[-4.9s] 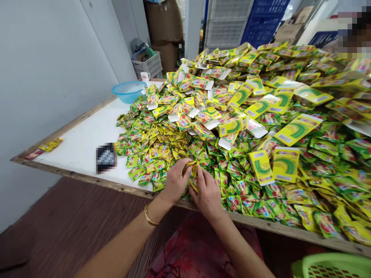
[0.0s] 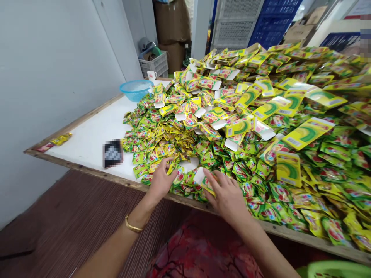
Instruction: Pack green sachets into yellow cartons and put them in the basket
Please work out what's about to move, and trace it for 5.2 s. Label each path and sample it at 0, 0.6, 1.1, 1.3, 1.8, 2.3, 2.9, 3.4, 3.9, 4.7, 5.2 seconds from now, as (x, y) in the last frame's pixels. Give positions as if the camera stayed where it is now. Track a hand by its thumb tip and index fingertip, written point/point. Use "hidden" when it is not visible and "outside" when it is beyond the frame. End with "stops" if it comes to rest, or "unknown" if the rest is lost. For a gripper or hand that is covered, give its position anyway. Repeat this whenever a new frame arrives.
yellow carton: (208, 183) (197, 179) (196, 184) (195, 185) (194, 186) (196, 184) (197, 183) (198, 182) (198, 183) (198, 185) hidden
small bunch of sachets: (171, 168) (188, 172) hidden hidden hidden hidden hidden hidden hidden hidden hidden
left hand: (177, 170)/(175, 162) (191, 172)/(194, 168) (195, 174)/(195, 179) (194, 175)/(195, 180) (193, 176)/(195, 178) (191, 178)/(189, 184) (193, 178)/(194, 182) (193, 181)/(196, 181) (194, 182)/(192, 189) (190, 189)/(189, 193) (181, 161)/(186, 158)
right hand: (206, 188)/(204, 170) (195, 185)/(199, 168) (192, 189)/(195, 171) (192, 191)/(195, 171) (191, 191)/(195, 172) (192, 188)/(199, 170) (193, 187)/(199, 170) (194, 187)/(201, 168) (194, 187)/(201, 168) (192, 190)/(195, 172) unknown

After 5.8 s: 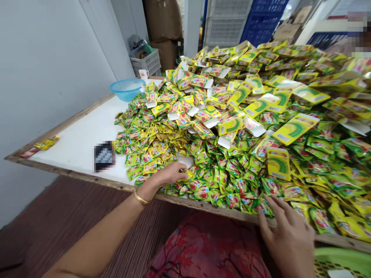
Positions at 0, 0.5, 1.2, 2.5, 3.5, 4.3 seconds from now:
yellow carton: (228, 138) (228, 138) (230, 138) (189, 181) stops
small bunch of sachets: (187, 175) (189, 174) (190, 177) (179, 174) (180, 181) (181, 173)
left hand: (187, 176)/(182, 178) (187, 174)/(186, 177) (188, 181)/(189, 182) (182, 169)/(182, 170) (183, 173)/(184, 178) (179, 175)/(186, 173)
right hand: (261, 211)/(265, 197) (212, 195)/(209, 183) (230, 139)/(222, 135) (188, 186)/(187, 168) (187, 188)/(189, 169) (188, 188)/(188, 170)

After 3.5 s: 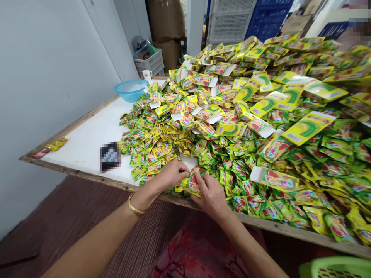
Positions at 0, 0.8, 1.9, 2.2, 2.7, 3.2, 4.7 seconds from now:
yellow carton: (279, 180) (279, 180) (279, 180) (279, 180) (279, 180) (279, 180) (196, 179)
small bunch of sachets: (184, 182) (185, 174) hidden hidden hidden hidden hidden
small bunch of sachets: hidden hidden hidden hidden (157, 168) (182, 183) (188, 172)
left hand: (188, 174)/(189, 180) (184, 176)/(191, 174) (189, 178)/(193, 180) (200, 189)/(205, 190) (156, 167)/(157, 170) (178, 180)/(180, 180) (192, 174)/(194, 174)

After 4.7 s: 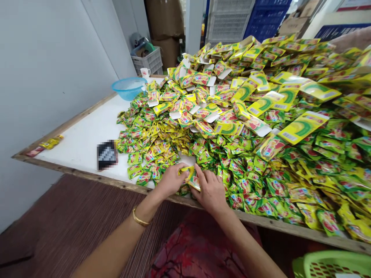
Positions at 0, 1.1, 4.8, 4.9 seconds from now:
yellow carton: (193, 178) (195, 186) hidden hidden
left hand: (189, 172)/(191, 172) (189, 176)/(186, 184) (164, 153)/(157, 160) (161, 154)/(154, 161)
right hand: (191, 183)/(195, 166) (189, 188)/(192, 170) (198, 136)/(196, 124) (200, 134)/(196, 124)

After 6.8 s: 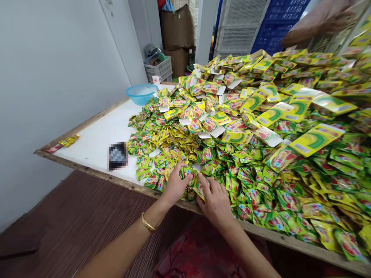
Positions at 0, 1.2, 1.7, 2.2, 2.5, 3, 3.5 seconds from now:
small bunch of green sachets: (187, 173) (193, 178) hidden hidden hidden hidden hidden
left hand: (191, 174)/(188, 167) (197, 179)/(200, 182) (200, 180)/(199, 182) (199, 180)/(206, 176) (195, 181)/(207, 175) (193, 180)/(198, 176) (197, 182)/(199, 174)
right hand: (201, 192)/(199, 175) (198, 194)/(200, 175) (199, 195)/(202, 174) (200, 193)/(206, 172) stops

